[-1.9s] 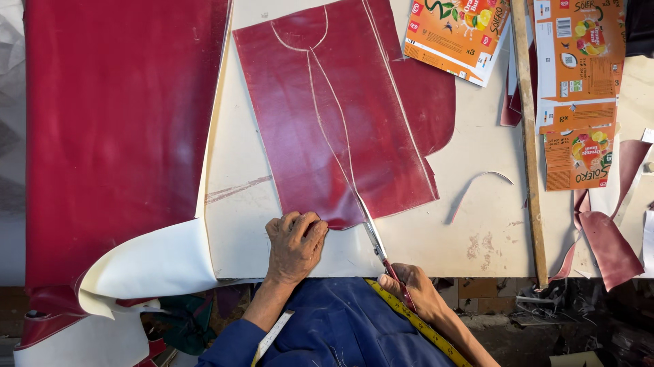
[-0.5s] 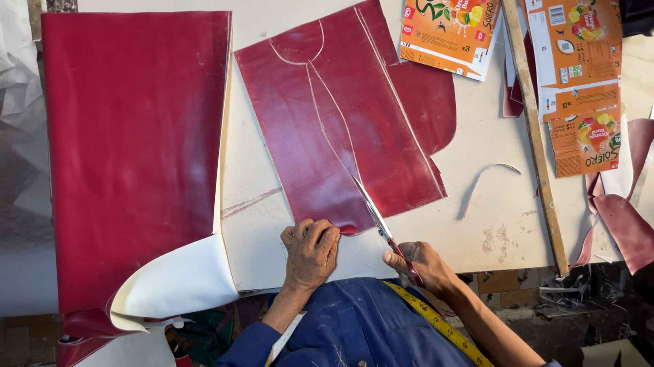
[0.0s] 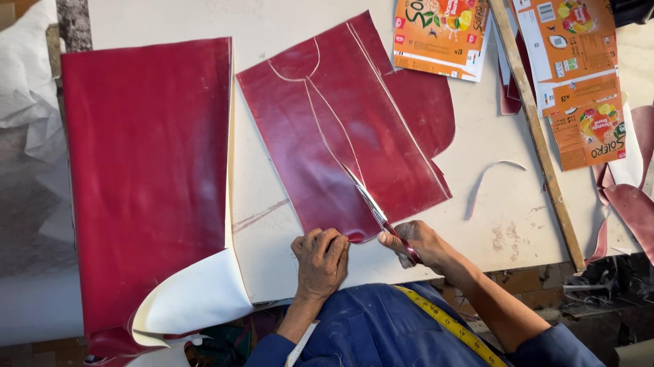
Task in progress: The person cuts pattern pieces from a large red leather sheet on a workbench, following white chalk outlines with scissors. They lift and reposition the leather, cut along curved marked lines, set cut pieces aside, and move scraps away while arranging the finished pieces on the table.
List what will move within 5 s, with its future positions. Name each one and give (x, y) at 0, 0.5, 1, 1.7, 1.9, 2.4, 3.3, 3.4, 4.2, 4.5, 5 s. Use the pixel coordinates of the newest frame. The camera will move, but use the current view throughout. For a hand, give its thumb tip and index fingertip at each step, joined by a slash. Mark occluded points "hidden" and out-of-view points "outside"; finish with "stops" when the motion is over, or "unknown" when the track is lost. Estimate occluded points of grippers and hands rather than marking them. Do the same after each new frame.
red-handled scissors: (380, 218) (369, 198) (356, 188) (331, 147) (329, 146) (325, 134) (340, 77) (340, 81) (322, 99) (317, 108) (301, 110)
chalk-marked red leather panel: (360, 138) (361, 136) (362, 132) (361, 131) (361, 129) (360, 126) (361, 128) (362, 126) (365, 134) (369, 140) (358, 116)
left hand: (349, 243)/(346, 239) (351, 244)/(347, 240) (318, 208)/(314, 188) (302, 150)/(277, 121) (303, 151)/(278, 122) (301, 153)/(277, 126) (296, 160)/(274, 134) (296, 160)/(274, 134) (297, 159)/(276, 132) stops
right hand: (379, 238)/(402, 253) (365, 216)/(392, 230) (346, 200)/(370, 218) (324, 160)/(345, 185) (320, 160)/(344, 181) (317, 140)/(336, 163) (358, 89)/(387, 73) (359, 95)/(387, 80) (326, 119)/(359, 121) (317, 122)/(347, 136) (294, 117)/(322, 136)

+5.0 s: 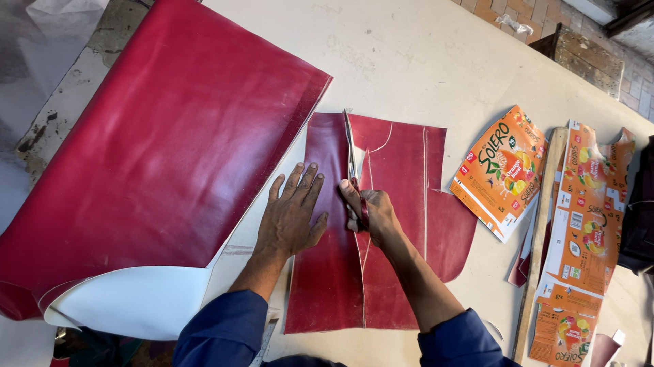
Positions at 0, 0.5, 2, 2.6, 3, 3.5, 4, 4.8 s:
red-handled scissors: (354, 178) (441, 243) outside (386, 364) (389, 364) (391, 349) (398, 306) (413, 259)
chalk-marked red leather panel: (399, 214) (397, 229) (386, 241) (389, 244) (391, 244) (389, 249) (384, 251) (379, 252)
left hand: (323, 215)/(320, 175) (325, 207)/(322, 168) (355, 332)/(364, 333) (355, 338)/(366, 337) (356, 338)/(368, 339) (356, 345)/(367, 346) (355, 348)/(362, 349) (348, 348)/(360, 350)
right hand: (345, 181)/(357, 210) (419, 261)/(417, 284) outside outside outside (378, 344)/(374, 366) (379, 312)/(388, 344) (398, 258)/(406, 294)

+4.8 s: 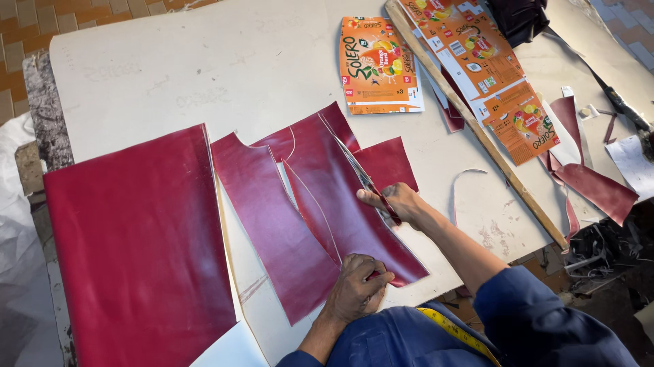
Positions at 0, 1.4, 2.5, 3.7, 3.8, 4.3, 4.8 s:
red-handled scissors: (370, 186) (367, 170) (459, 221) (442, 261) (441, 261) (439, 263) (428, 277)
chalk-marked red leather panel: (337, 204) (330, 200) (318, 192) stops
L-shaped red leather offcut: (383, 163) (397, 167) (491, 231) stops
left hand: (384, 285)/(390, 278) (392, 289)/(387, 264) (394, 222)/(393, 194) (398, 258)/(400, 253) stops
right hand: (359, 195)/(389, 212) (357, 181)/(379, 196) (456, 240)/(457, 249) (452, 288)/(469, 294) (452, 288)/(469, 295) (447, 287)/(466, 300) (426, 294)/(439, 313)

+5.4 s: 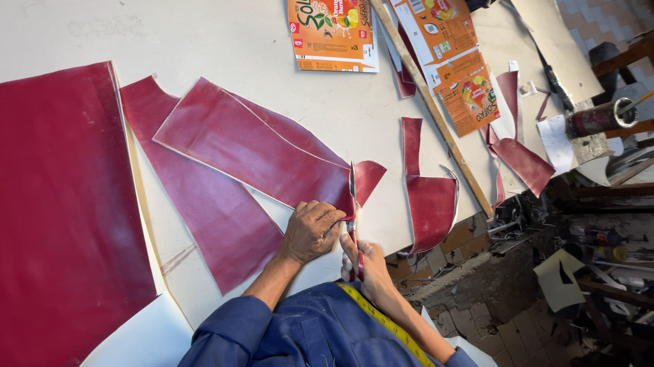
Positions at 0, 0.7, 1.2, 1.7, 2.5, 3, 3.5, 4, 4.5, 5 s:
red-handled scissors: (353, 224) (383, 230) (391, 249) (373, 238) (356, 232) (339, 217) (329, 201) (316, 178) (308, 162) (301, 153)
chalk-marked red leather panel: (257, 150) (265, 161) (270, 168) (267, 169) (267, 173) (265, 174) (263, 177) (263, 177) (269, 180) (270, 179)
left hand: (339, 223)/(343, 214) (330, 248)/(324, 244) (325, 246)/(327, 239) (330, 246)/(331, 240) (332, 251)/(333, 241) (332, 255)/(333, 248) (331, 258)/(331, 256) (329, 262)/(329, 256) stops
right hand: (345, 234)/(346, 255) (379, 246)/(379, 261) (403, 272)/(418, 279) (378, 265)/(393, 270) (351, 254)/(369, 265) (332, 233)/(353, 256) (321, 216)/(338, 236) (307, 192)/(329, 211) (296, 180)/(326, 196) (290, 174)/(319, 188)

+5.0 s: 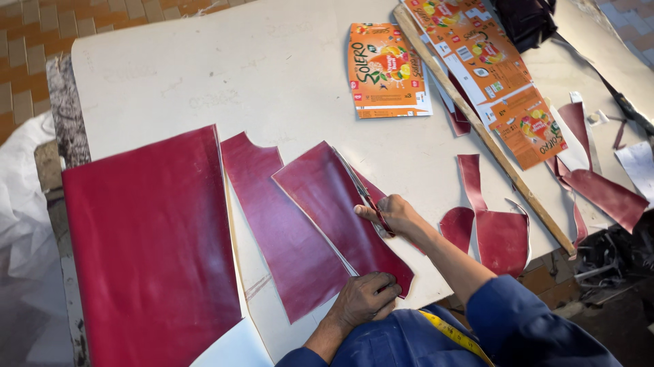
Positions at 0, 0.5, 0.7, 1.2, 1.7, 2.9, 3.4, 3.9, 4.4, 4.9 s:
red-handled scissors: (364, 193) (414, 202) (393, 216) (373, 202) (403, 191) (447, 168) (450, 169) stops
chalk-marked red leather panel: (339, 216) (352, 225) (350, 219) (346, 221) (348, 221) (385, 190) (385, 190) (368, 200) (346, 230) (354, 223)
long red leather panel with curved notch: (278, 226) (278, 226) (278, 226) (278, 226) (278, 226) (272, 214) (263, 212) (263, 212) (263, 212) (251, 211)
thin tapered red leather offcut: (375, 192) (428, 203) (433, 232) stops
left hand: (393, 298)/(395, 289) (360, 201)/(347, 190) (351, 197)/(348, 191) (352, 196)/(351, 189) (351, 194)/(348, 188) (326, 265)/(313, 250) (371, 267)/(342, 232) (316, 283)/(315, 269) (303, 307)/(293, 304) (286, 262)/(220, 251)
right hand: (355, 212)/(382, 224) (406, 222)/(421, 239) (392, 233)/(409, 248) (371, 215)/(390, 235) (398, 205)/(410, 224) (444, 195)/(446, 191) unknown

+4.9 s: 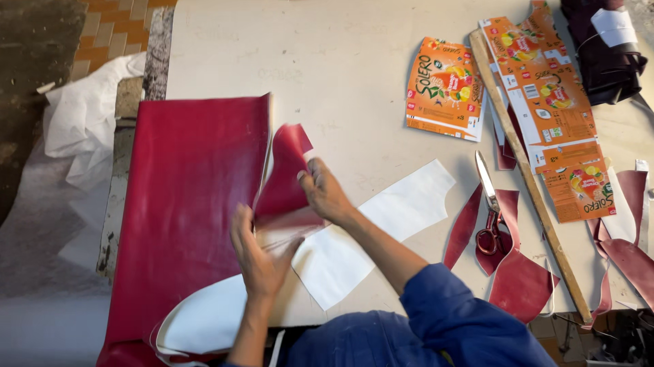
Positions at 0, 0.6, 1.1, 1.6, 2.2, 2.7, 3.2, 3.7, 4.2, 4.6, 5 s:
long red leather panel with curved notch: (286, 183) (397, 222) (383, 234) (377, 230) (368, 235) (368, 234) (367, 230) (369, 231) (368, 229) (377, 226) (378, 226)
left hand: (304, 239)/(250, 209) (338, 263)/(333, 241) (303, 258)/(296, 254) (287, 255)/(284, 258) (285, 263)/(282, 266) (284, 261)/(279, 269) (281, 263)/(275, 267) (282, 262)/(275, 269) (351, 255)/(339, 222) (355, 232)/(358, 194) (312, 239)/(305, 229)
right hand: (298, 172)/(303, 174) (449, 192)/(469, 175) (435, 205)/(450, 204) (429, 208)/(449, 205) (428, 210)/(448, 207) (446, 213)/(454, 206) (443, 213)/(454, 205) (438, 211)/(454, 204) (385, 227)/(387, 200) (415, 233)/(419, 205) (482, 241)/(486, 232)

